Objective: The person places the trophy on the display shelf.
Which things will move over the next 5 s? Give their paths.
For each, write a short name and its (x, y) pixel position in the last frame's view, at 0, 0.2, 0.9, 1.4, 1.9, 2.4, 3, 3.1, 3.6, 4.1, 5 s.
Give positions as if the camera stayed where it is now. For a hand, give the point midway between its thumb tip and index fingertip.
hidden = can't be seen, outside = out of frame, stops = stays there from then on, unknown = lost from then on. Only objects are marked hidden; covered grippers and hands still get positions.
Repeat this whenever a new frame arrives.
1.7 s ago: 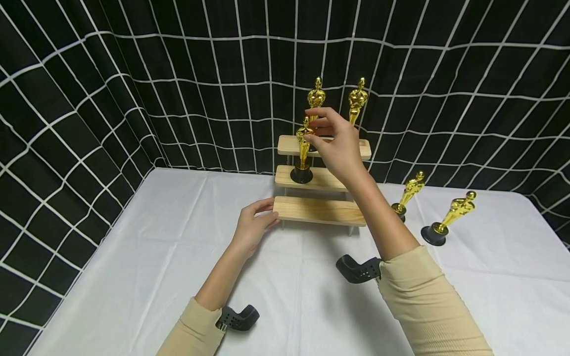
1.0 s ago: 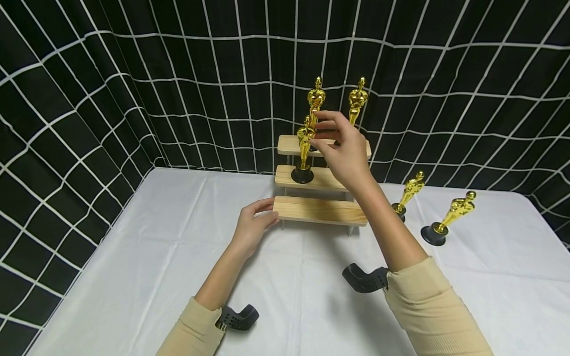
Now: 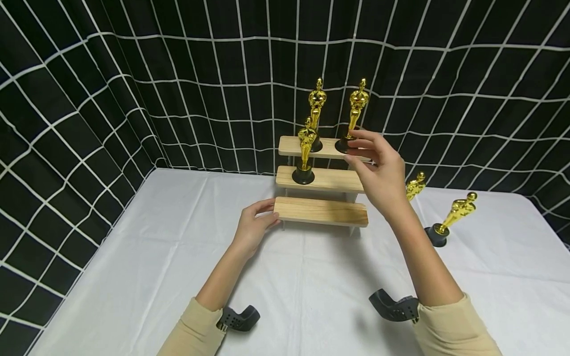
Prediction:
gold statuette trophy with black base: (410, 195) (410, 195) (410, 195) (410, 195) (410, 195) (408, 198) (407, 198) (406, 198) (406, 195) (405, 190) (408, 177)
right hand: (355, 147) (361, 149) (397, 155) (414, 162) (419, 171) (421, 177) (417, 178) (417, 178) (417, 175) (417, 169) (420, 156)

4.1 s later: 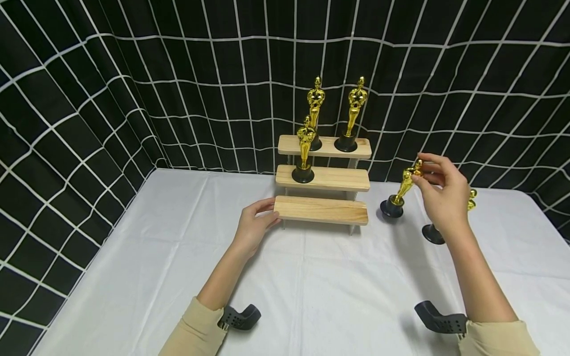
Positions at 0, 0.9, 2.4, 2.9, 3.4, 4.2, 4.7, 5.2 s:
gold statuette trophy with black base: (403, 188) (406, 175) (386, 154) (372, 152) (359, 150) (347, 150) stops
right hand: (416, 167) (419, 154) (401, 130) (387, 127) (373, 126) (359, 129) (363, 130) (372, 134)

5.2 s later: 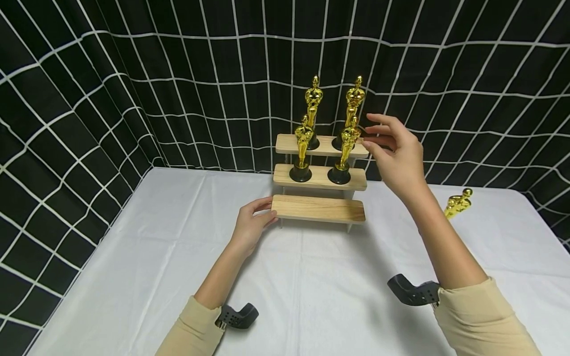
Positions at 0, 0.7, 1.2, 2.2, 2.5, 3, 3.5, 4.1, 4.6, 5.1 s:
gold statuette trophy with black base: (448, 214) (448, 214) (448, 214) (448, 214) (448, 214) (448, 214) (447, 215) (443, 215) (436, 212) (419, 201)
right hand: (370, 133) (394, 146) (415, 158) (456, 176) (468, 180) (465, 188) (460, 192) (454, 191) (447, 189) (432, 180)

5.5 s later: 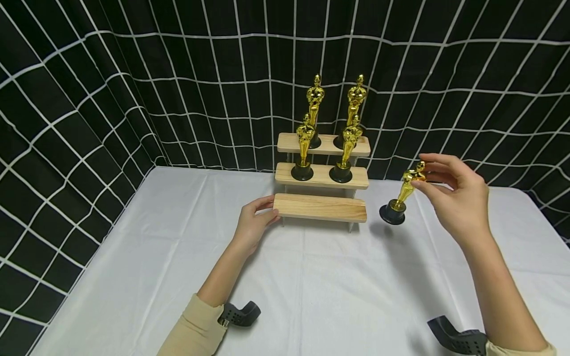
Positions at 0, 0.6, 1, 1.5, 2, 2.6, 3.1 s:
gold statuette trophy with black base: (405, 192) (372, 184) (353, 180) (333, 179) (317, 180) (307, 184) (306, 184)
right hand: (417, 171) (385, 161) (366, 159) (347, 160) (330, 162) (321, 163) (318, 164)

